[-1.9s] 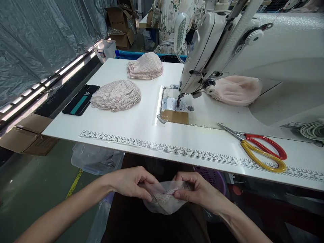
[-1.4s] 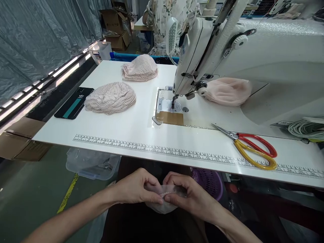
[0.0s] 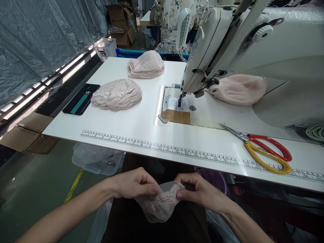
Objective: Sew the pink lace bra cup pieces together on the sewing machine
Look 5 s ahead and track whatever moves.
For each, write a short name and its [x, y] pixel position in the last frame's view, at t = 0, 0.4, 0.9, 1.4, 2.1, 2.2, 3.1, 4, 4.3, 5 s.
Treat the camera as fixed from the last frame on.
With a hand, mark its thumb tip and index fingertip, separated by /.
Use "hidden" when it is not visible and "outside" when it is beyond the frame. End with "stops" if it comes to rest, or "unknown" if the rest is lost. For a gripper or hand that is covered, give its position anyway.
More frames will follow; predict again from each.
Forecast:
pink lace and mesh bra cup: [160, 202] [161, 199] [164, 198] [163, 198] [162, 197] [162, 197] [165, 194] [164, 197] [163, 198] [165, 194]
left hand: [163, 189]/[164, 200] [156, 166]/[165, 199] [166, 208]/[168, 200] [166, 190]/[162, 201] [162, 167]/[165, 200] [161, 166]/[163, 199] [165, 194]/[152, 196] [172, 193]/[163, 198] [170, 193]/[162, 196] [166, 189]/[169, 192]
right hand: [174, 194]/[178, 195] [174, 193]/[179, 194] [172, 194]/[176, 194] [175, 188]/[176, 191] [174, 188]/[176, 191] [174, 188]/[176, 191] [170, 190]/[170, 192] [170, 192]/[173, 194] [171, 190]/[173, 197] [174, 181]/[174, 185]

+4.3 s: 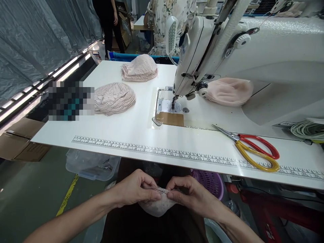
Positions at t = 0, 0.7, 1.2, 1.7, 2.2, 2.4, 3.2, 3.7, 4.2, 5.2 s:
pink lace and mesh bra cup: [158, 202] [159, 198] [159, 201] [160, 200] [159, 198] [158, 199] [153, 184] [148, 181] [163, 206] [160, 212]
pink lace and mesh bra cup: hidden hidden hidden hidden [166, 200] [166, 200] [187, 185] [215, 129] stops
left hand: [165, 198]/[157, 201] [160, 194]/[164, 196] [165, 191]/[164, 194] [163, 190]/[159, 196] [158, 167]/[164, 189] [158, 167]/[165, 188] [154, 171]/[150, 180] [147, 166]/[153, 169] unknown
right hand: [166, 194]/[168, 201] [168, 185]/[169, 189] [165, 190]/[167, 192] [168, 193]/[169, 195] [172, 181]/[170, 178] [172, 182]/[168, 180] [209, 177]/[206, 178] unknown

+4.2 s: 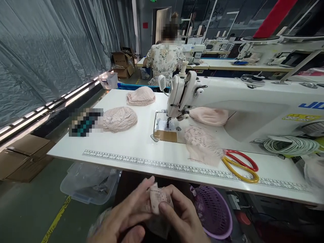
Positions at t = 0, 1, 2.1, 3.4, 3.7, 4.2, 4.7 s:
pink lace and mesh bra cup: [159, 206] [157, 219] [155, 209] [164, 211] [161, 207] [166, 221] [166, 219]
right hand: [161, 203]/[160, 208] [170, 200]/[163, 196] [173, 202]/[168, 192] [174, 207]/[169, 213] [209, 207]/[204, 214] [173, 239]/[164, 216] [174, 233]/[170, 225]

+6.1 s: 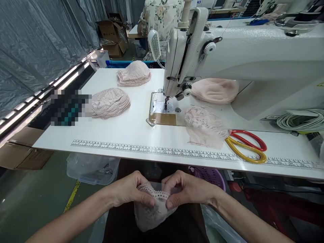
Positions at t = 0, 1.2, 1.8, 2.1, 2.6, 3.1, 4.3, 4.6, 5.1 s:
pink lace and mesh bra cup: [154, 205] [155, 205] [163, 217] [161, 193] [156, 164] [152, 131] [157, 117] [156, 117] [155, 118]
left hand: [157, 208]/[152, 204] [155, 205]/[146, 195] [167, 205]/[163, 191] [164, 188]/[167, 175] [163, 160]/[164, 153] [163, 112]/[162, 113] [159, 102]/[166, 106] [158, 101]/[166, 105] [158, 103]/[163, 108]
right hand: [167, 212]/[165, 206] [184, 222]/[176, 210] [168, 205]/[172, 171] [172, 189]/[166, 185] [173, 156]/[164, 160] [172, 122]/[170, 130] [177, 108]/[169, 108] stops

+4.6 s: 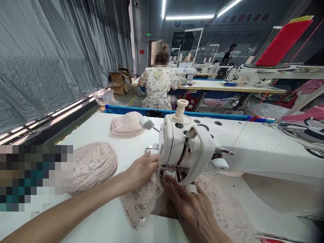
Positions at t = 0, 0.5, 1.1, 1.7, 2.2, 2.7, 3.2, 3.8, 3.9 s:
pink lace and mesh bra cup: [145, 197] [144, 197] [144, 174] [146, 167] [144, 217] outside hidden hidden hidden
left hand: [149, 167]/[159, 173] [150, 168]/[155, 176] [162, 197]/[162, 199] [164, 198]/[159, 194] [143, 186]/[147, 190] [128, 202]/[128, 199] unknown
right hand: [175, 189]/[162, 181] [177, 190]/[163, 182] [170, 197]/[163, 195] [168, 197]/[164, 195] [169, 199]/[164, 199] [147, 236]/[149, 206] unknown

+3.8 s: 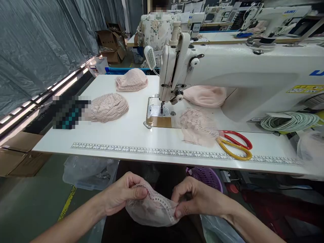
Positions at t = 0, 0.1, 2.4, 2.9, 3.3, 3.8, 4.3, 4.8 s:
pink lace and mesh bra cup: [153, 208] [155, 208] hidden [151, 129] [153, 131] [149, 196] [158, 186] [151, 198]
pink lace and mesh bra cup: [198, 127] [198, 127] [199, 157] [196, 163] [187, 180] [173, 205] [168, 199] hidden
right hand: [174, 223]/[168, 214] [174, 230]/[164, 211] [220, 141]/[222, 140] [219, 157]/[216, 164] [198, 176]/[188, 166] [173, 191]/[174, 197] [160, 207]/[165, 212] [154, 185]/[158, 186]

